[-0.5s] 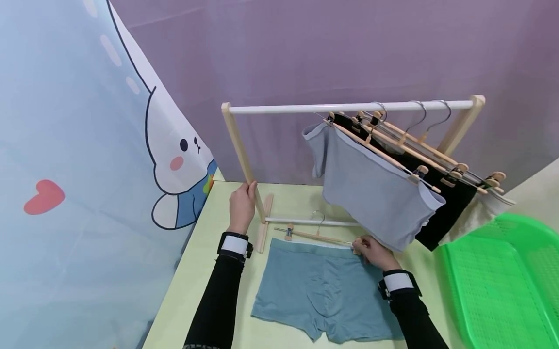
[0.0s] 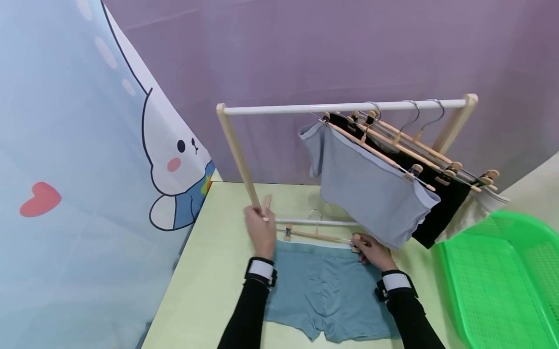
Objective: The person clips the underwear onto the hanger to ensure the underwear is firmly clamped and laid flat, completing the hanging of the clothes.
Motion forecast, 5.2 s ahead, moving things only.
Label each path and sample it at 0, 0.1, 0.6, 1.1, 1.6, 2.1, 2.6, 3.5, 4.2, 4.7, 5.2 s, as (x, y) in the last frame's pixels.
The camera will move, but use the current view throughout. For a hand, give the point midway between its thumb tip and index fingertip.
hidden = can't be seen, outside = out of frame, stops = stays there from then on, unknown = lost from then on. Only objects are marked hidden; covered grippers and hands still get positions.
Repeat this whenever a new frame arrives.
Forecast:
teal boxer briefs: (321, 290) (321, 290) (328, 290) (331, 289) (332, 289) (332, 289) (334, 289) (329, 284) (325, 284) (322, 286) (319, 285)
left hand: (265, 207) (290, 215) (357, 241) (359, 246) (356, 244) (359, 231) (361, 229) (349, 234) (284, 240) stops
right hand: (351, 238) (351, 241) (352, 247) (364, 246) (364, 251) (363, 250) (361, 246) (368, 239) (359, 238) (295, 232) (286, 230)

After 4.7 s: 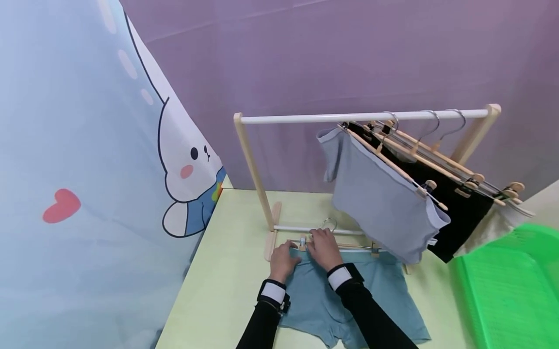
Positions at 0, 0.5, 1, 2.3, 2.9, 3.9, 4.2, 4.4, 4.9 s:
wooden clip hanger: (339, 246) (335, 247) (337, 248) (337, 250) (330, 249) (333, 253) (335, 257) (334, 258) (329, 255)
left hand: (297, 254) (296, 251) (298, 251) (294, 247) (294, 246) (268, 212) (255, 182) (260, 179) (261, 183)
right hand: (307, 240) (298, 238) (298, 236) (299, 240) (351, 244) (372, 268) (372, 274) (366, 273) (358, 271)

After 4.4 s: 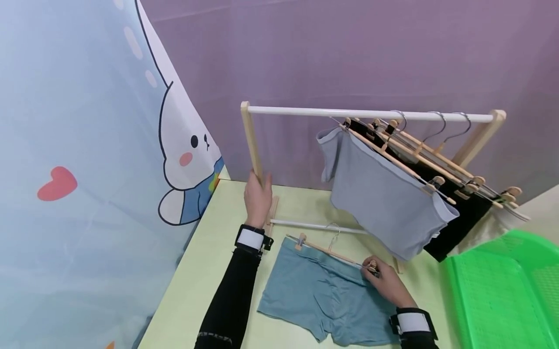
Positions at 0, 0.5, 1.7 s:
wooden clip hanger: (330, 253) (327, 250) (339, 153)
teal boxer briefs: (327, 292) (325, 292) (332, 188)
right hand: (361, 269) (354, 267) (368, 183)

